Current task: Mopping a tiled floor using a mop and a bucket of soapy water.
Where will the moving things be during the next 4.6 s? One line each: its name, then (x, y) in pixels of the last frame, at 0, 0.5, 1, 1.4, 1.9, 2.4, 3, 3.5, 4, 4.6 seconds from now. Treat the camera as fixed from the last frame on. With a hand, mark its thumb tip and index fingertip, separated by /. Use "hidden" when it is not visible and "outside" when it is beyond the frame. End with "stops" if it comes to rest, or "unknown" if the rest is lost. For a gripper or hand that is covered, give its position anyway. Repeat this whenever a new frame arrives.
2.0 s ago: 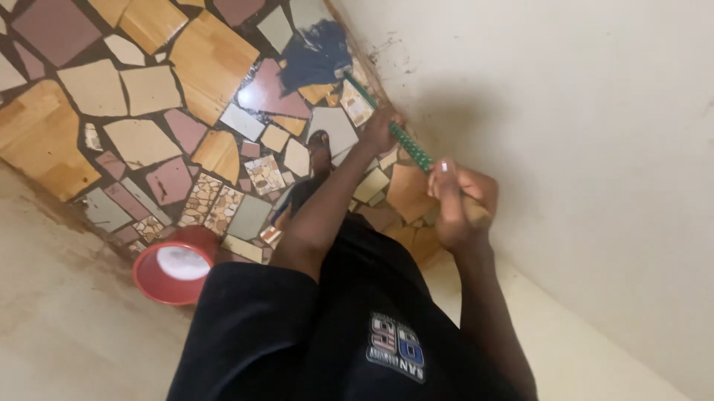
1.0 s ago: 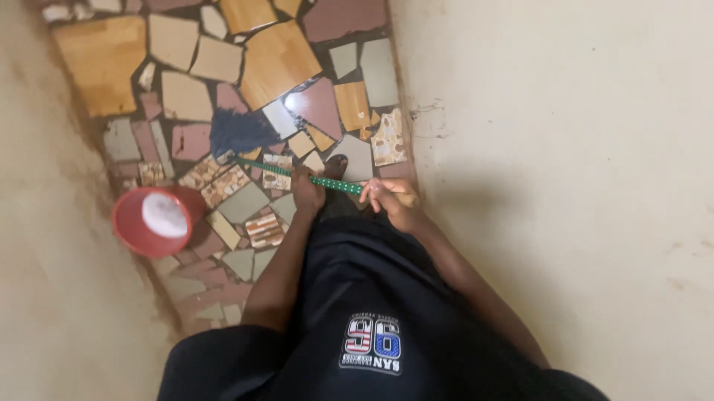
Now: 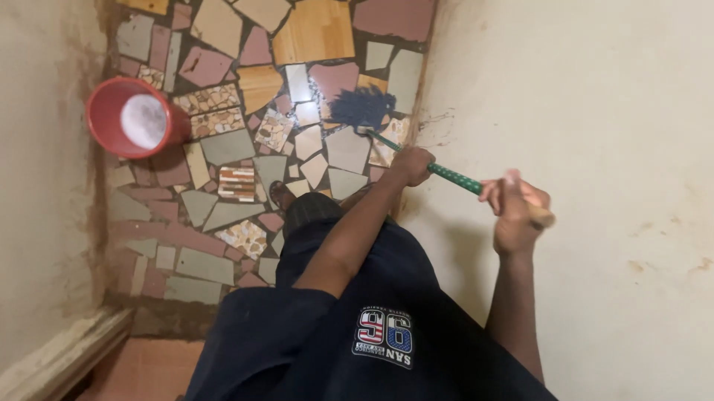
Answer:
mop with green dotted handle and blue strings: (396, 147) (345, 146) (413, 152) (405, 161) (307, 142) (185, 105) (114, 45) outside outside (137, 29)
left hand: (427, 170)/(427, 170) (384, 168)/(380, 166) (443, 173)/(437, 174) (439, 189)/(439, 186) (347, 165)/(348, 163) (241, 131)/(243, 117) (191, 60)/(182, 47) (69, 8)/(74, 27) (54, 25)/(61, 41) (182, 79)/(187, 59)
right hand: (508, 172)/(491, 204) (413, 208)/(421, 235) (444, 192)/(443, 218) (541, 210)/(523, 239) (417, 198)/(402, 224) (265, 129)/(264, 149) outside/(137, 25) outside outside (11, 48)/(40, 65)

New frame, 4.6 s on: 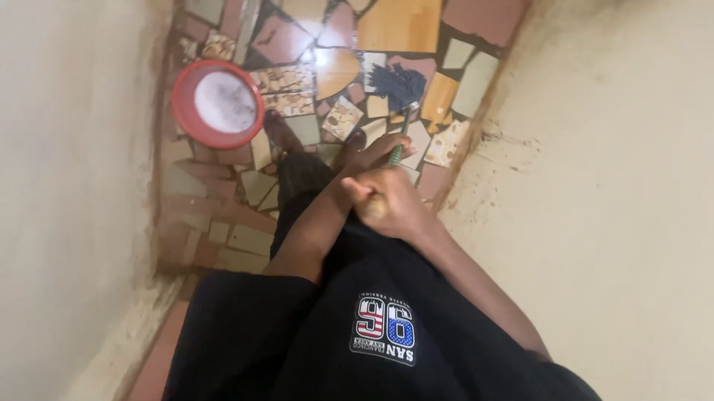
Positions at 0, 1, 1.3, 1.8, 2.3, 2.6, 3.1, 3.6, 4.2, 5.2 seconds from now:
mop with green dotted handle and blue strings: (402, 136) (428, 120) (413, 81) (393, 48) (375, 96) (291, 93) (292, 61) (313, 56) (313, 56) (298, 123)
red plastic bucket: (219, 104) (219, 104) (219, 104) (219, 104) (219, 104) (219, 104) (219, 104) (219, 104) (216, 97) (244, 210)
left hand: (401, 163)/(413, 147) (442, 153)/(433, 147) (522, 148)/(486, 153) (556, 185)/(504, 194) (353, 162)/(347, 170) (236, 142)/(247, 139) (228, 114)/(211, 96) (225, 142)/(217, 142) (218, 124)/(202, 128) (259, 232)/(260, 234)
right hand: (348, 185)/(371, 202) (707, 271)/(680, 212) unknown

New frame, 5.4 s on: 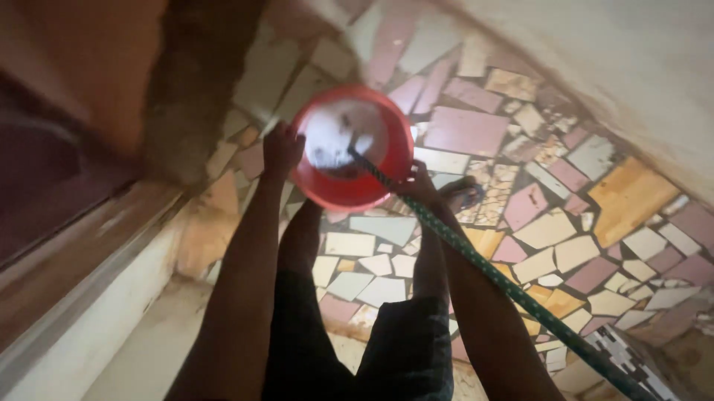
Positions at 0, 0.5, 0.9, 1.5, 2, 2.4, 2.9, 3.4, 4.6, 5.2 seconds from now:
mop with green dotted handle and blue strings: (457, 243) (413, 190) (409, 177) (359, 203) (295, 175) (268, 187) (260, 214) (262, 205) (253, 202) (253, 219)
red plastic bucket: (350, 147) (275, 78) (259, 70) (247, 43) stops
left hand: (300, 136)/(292, 134) (230, 78)/(220, 74) (236, 73)/(213, 65) (310, 119)/(306, 122) (293, 135)/(290, 137) (258, 159)/(256, 156) (253, 150)/(255, 161) (232, 120)/(248, 132) (235, 113)/(243, 120) (234, 94)/(248, 111)
right hand: (391, 188)/(408, 163) (332, 131)/(349, 100) (321, 119)/(339, 87) (256, 176)/(263, 160) (227, 104)/(237, 104) (265, 104)/(259, 105) (262, 106)/(259, 107) (262, 117)/(254, 116) (252, 112)/(259, 103) (258, 130)/(251, 131)

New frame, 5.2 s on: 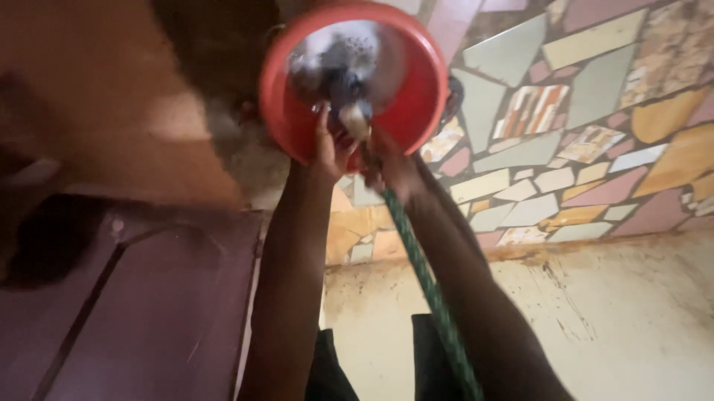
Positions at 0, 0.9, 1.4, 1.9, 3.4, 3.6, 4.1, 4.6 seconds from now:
mop with green dotted handle and blue strings: (396, 212) (393, 249) (388, 231) (403, 226) (409, 229) (407, 231) (402, 248) (368, 252)
left hand: (321, 98)/(345, 108) (302, 83)/(345, 85) (359, 124)/(366, 91) (339, 79)/(358, 85) (308, 62)/(335, 61) (322, 52)/(352, 47) (354, 37)/(359, 30) (332, 49)/(329, 27)
right hand: (376, 132)/(362, 133) (380, 179)/(361, 170) (385, 127)/(359, 126) (384, 132)/(354, 131) (393, 143)/(361, 144) (388, 144)/(358, 140) (383, 155)/(344, 146) (345, 160)/(338, 146)

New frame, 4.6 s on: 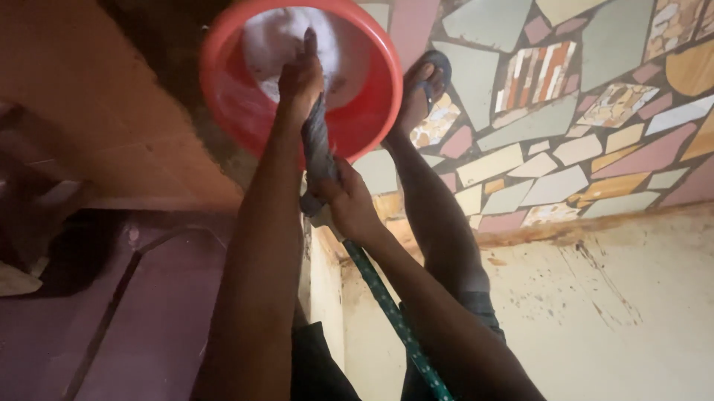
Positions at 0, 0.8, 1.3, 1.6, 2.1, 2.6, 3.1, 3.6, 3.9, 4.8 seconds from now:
mop with green dotted handle and blue strings: (366, 270) (362, 275) (412, 269) (408, 318) (448, 364) outside outside outside outside hidden
left hand: (316, 60)/(312, 36) (333, 85)/(326, 67) (319, 111)/(350, 127) (326, 213)/(363, 205) (361, 238)/(378, 240) outside outside outside outside unknown
right hand: (322, 183)/(315, 169) (325, 178)/(327, 159) (392, 152)/(357, 154) (374, 258)/(361, 272) outside outside outside unknown

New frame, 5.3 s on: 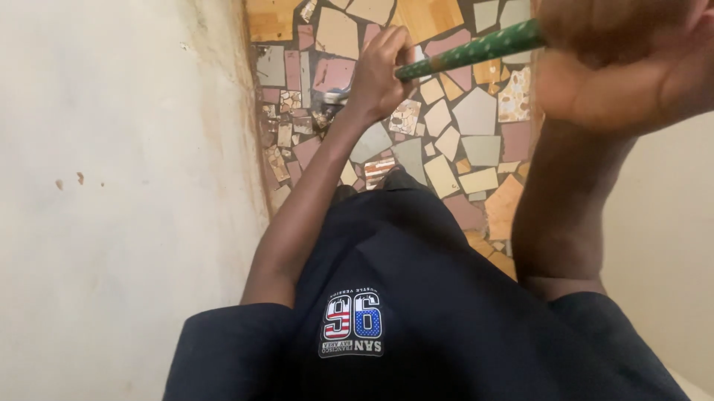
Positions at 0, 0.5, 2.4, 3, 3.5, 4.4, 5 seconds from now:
mop with green dotted handle and blue strings: (415, 70) (423, 91) (381, 47) (308, 73) (341, 76) (288, 75) (297, 69)
left hand: (409, 68)/(410, 62) (415, 94)/(417, 82) (365, 53)/(370, 40) (356, 112)/(341, 116) (386, 95)/(362, 111) (346, 111)/(325, 123) (329, 86)/(317, 93)
right hand: outside/(641, 45) (490, 89)/(473, 96) unknown

